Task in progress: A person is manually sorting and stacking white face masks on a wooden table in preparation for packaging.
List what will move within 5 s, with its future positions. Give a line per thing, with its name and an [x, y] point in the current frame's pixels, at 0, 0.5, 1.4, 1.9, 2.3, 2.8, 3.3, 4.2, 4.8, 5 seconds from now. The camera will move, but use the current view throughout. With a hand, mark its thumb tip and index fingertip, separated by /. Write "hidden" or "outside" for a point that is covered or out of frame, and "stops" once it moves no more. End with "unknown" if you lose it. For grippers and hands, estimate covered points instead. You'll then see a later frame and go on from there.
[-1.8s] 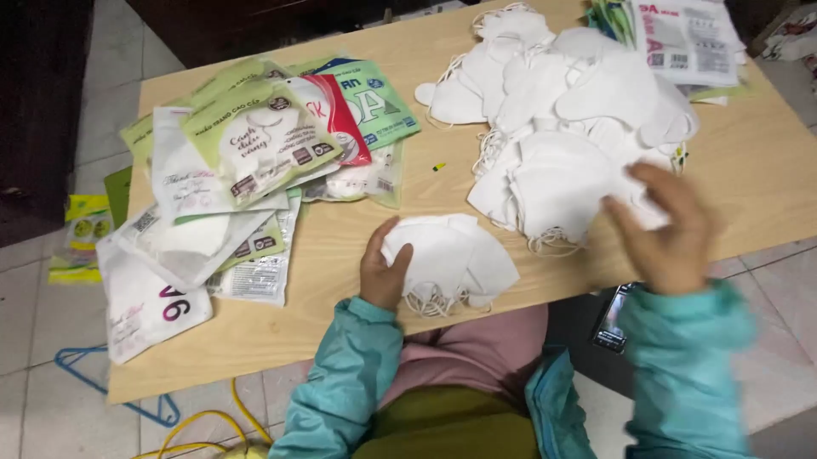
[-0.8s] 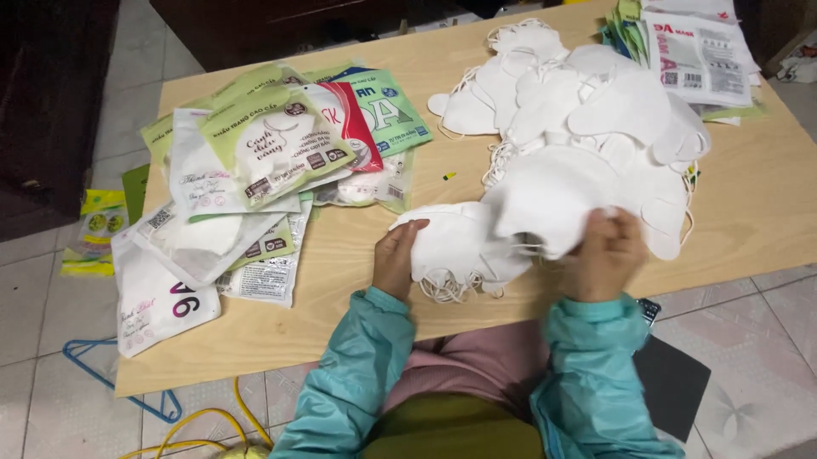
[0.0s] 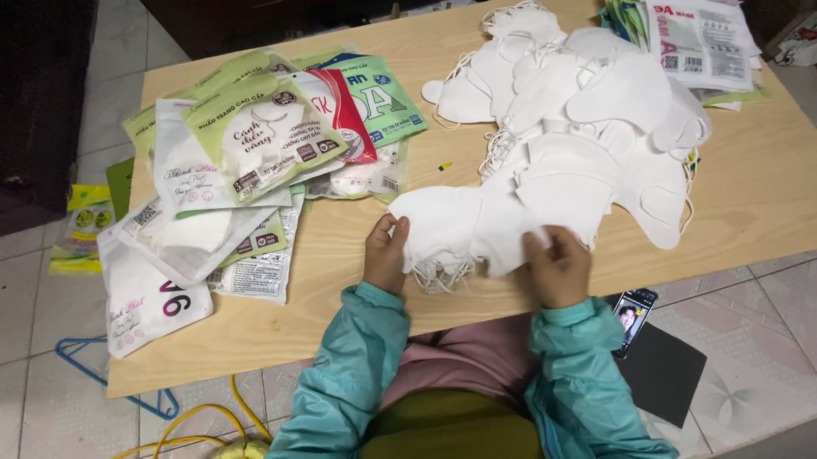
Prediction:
white face mask: [511, 232] [447, 231] hidden hidden hidden hidden hidden hidden hidden hidden
white face mask: hidden [566, 202] [565, 192] [447, 232] hidden hidden hidden hidden hidden hidden
white face mask: hidden hidden hidden [567, 184] [558, 196] [512, 209] [445, 231] hidden hidden hidden
white face mask: hidden hidden hidden hidden hidden hidden [556, 193] [460, 233] [444, 230] hidden
left hand: [400, 219]/[402, 223] [406, 219]/[412, 227] [422, 228]/[428, 215] [419, 224]/[423, 217] [417, 224]/[409, 197] [418, 225]/[424, 217] [422, 224]/[423, 219] [414, 222]/[422, 226] [419, 222]/[421, 219] [419, 221]/[421, 219]
right hand: [530, 237]/[534, 232] [478, 225]/[479, 219] [587, 204]/[605, 196] [507, 214]/[524, 193] [567, 202]/[597, 180] [525, 208]/[547, 199] [552, 196]/[585, 169] [470, 224]/[489, 210] [570, 197]/[602, 172] [587, 187]/[599, 186]

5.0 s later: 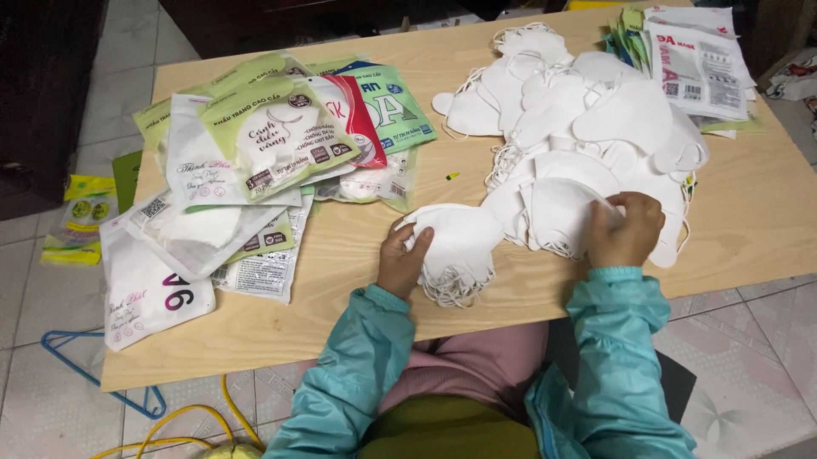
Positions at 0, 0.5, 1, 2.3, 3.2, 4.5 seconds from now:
white face mask: [572, 210] [471, 241] [460, 239] hidden hidden hidden
white face mask: hidden hidden hidden [568, 204] [455, 245] hidden
left hand: [431, 228]/[432, 225] [426, 227]/[433, 233] [438, 231]/[439, 231] [437, 232]/[435, 226] [438, 237]/[434, 229] [412, 237]/[398, 205]
right hand: [596, 204]/[608, 203] [503, 220]/[513, 214] [573, 218]/[602, 199] [578, 218]/[610, 201] [495, 224]/[498, 211] [497, 240]/[496, 231]

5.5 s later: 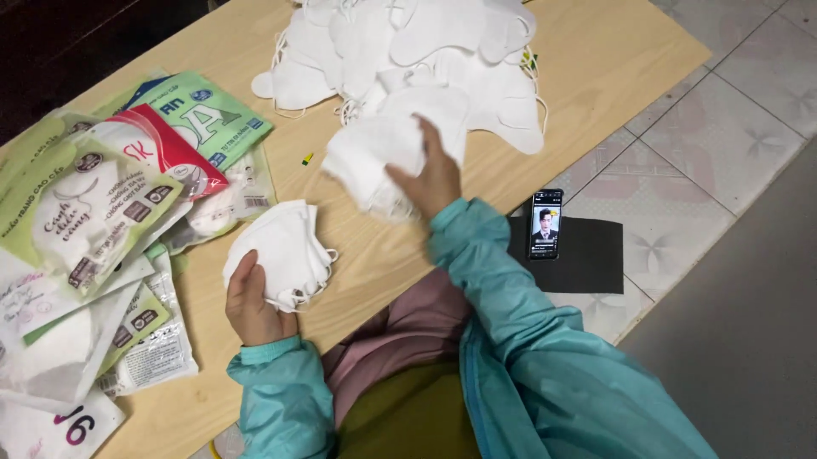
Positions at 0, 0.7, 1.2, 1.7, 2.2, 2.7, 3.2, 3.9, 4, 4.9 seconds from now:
stack of white face masks: [281, 255] [303, 242] [303, 240] [301, 232] [304, 234] [303, 236] [312, 241] [313, 241] [314, 240] [306, 241]
small bunch of white face masks: [377, 159] [368, 165] [362, 169] [381, 180] [382, 182] [380, 188] [377, 179] hidden hidden hidden
white face mask: hidden hidden hidden hidden hidden [383, 178] [315, 241] [315, 240] hidden hidden
white face mask: hidden hidden hidden hidden hidden hidden hidden [378, 182] [381, 180] [308, 238]
left hand: [255, 270]/[249, 257] [288, 251]/[281, 236] [286, 249]/[280, 235] [282, 237]/[275, 223] [283, 236]/[280, 223] [283, 236]/[282, 224] [284, 233]/[289, 230] [285, 239]/[284, 223] [283, 236]/[284, 224] [276, 243]/[251, 220]
right hand: [388, 166]/[418, 112] [382, 167]/[392, 147] [381, 168]/[387, 152] [407, 177]/[406, 173] [412, 173]/[419, 163] [419, 163]/[421, 158] [346, 218]/[348, 204] [403, 186]/[399, 174] [407, 182]/[404, 172] [399, 193]/[397, 181]

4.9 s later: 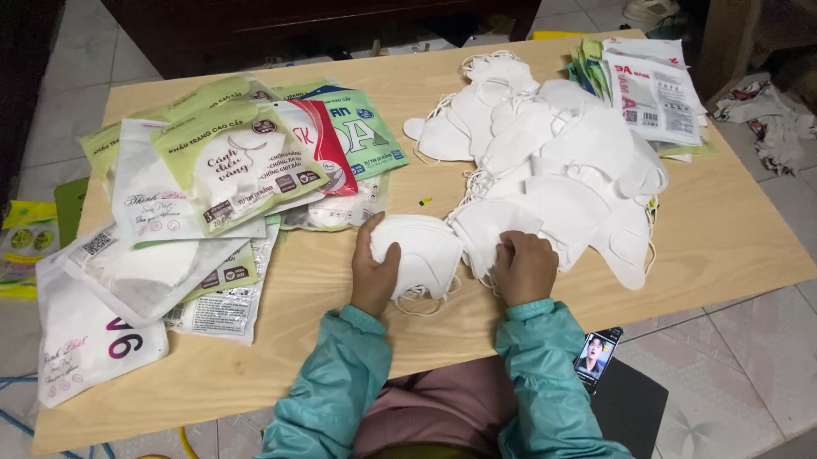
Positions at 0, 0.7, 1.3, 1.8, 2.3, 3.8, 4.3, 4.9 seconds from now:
white face mask: [493, 232] [424, 251] [420, 250] hidden hidden hidden hidden hidden
white face mask: hidden hidden [493, 241] [430, 254] [420, 252] hidden hidden hidden
white face mask: hidden hidden hidden hidden hidden [503, 226] [436, 243] [427, 247]
left hand: [394, 244]/[383, 214] [401, 241]/[405, 237] [397, 244]/[405, 232] [395, 238]/[403, 234] [395, 237]/[394, 236] [396, 242]/[392, 219] [414, 246]/[411, 241] [403, 247]/[413, 238]
right hand: [501, 250]/[504, 239] [445, 272]/[443, 256] [501, 255]/[500, 248] [450, 260]/[444, 245] [493, 258]/[504, 238] [536, 237]/[543, 231] [461, 257]/[468, 251] [523, 237]/[531, 236]

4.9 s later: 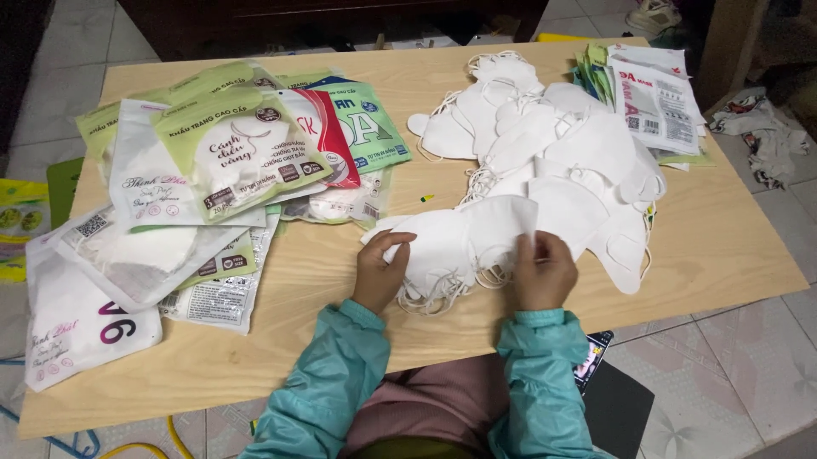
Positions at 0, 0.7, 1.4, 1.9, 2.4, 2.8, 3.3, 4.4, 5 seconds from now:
white face mask: [499, 229] [434, 248] hidden hidden hidden hidden hidden hidden hidden
white face mask: hidden [499, 230] [498, 224] [446, 247] hidden hidden hidden hidden hidden
white face mask: hidden hidden hidden [505, 232] [508, 228] [451, 248] [438, 251] hidden hidden
white face mask: hidden hidden hidden hidden hidden hidden [503, 232] [443, 254] hidden
white face mask: hidden hidden hidden hidden hidden hidden hidden [505, 226] [519, 214]
right hand: [523, 239]/[531, 238] [515, 237]/[531, 229] [538, 237]/[549, 240] [520, 238]/[528, 234] [533, 237]/[545, 229] [478, 256]/[486, 242] [507, 247]/[542, 226] [508, 243]/[533, 226] [560, 232]/[570, 234]

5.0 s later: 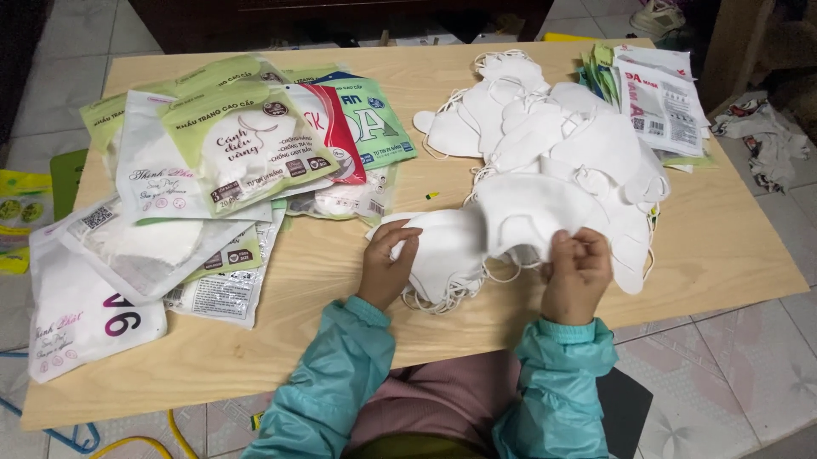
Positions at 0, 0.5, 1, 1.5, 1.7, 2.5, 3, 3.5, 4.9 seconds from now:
stack of white face masks: [438, 254] [438, 255] [440, 253] [433, 258] [431, 257] [442, 256] [419, 246] [441, 255] [445, 256]
white face mask: [526, 214] [446, 246] hidden hidden hidden hidden hidden hidden hidden
white face mask: hidden [508, 224] [532, 215] [459, 244] [452, 249] [448, 243] hidden hidden hidden
white face mask: hidden hidden hidden hidden hidden [532, 227] [464, 238] [462, 252] hidden
white face mask: hidden hidden hidden hidden hidden hidden [536, 223] [573, 232] [459, 254]
left hand: [414, 238]/[421, 230] [419, 238]/[421, 237] [417, 241]/[420, 225] [409, 239]/[421, 233] [423, 246]/[422, 240] [420, 242]/[416, 243] [422, 245]/[430, 232] [429, 250]/[445, 241] [432, 248]/[441, 238]
right hand: [567, 232]/[577, 235] [514, 244]/[536, 232] [568, 234]/[578, 233] [498, 249]/[500, 246] [486, 255]/[487, 253] [569, 233]/[582, 231] [535, 237]/[552, 232] [602, 241]/[631, 235] [547, 241]/[568, 231]

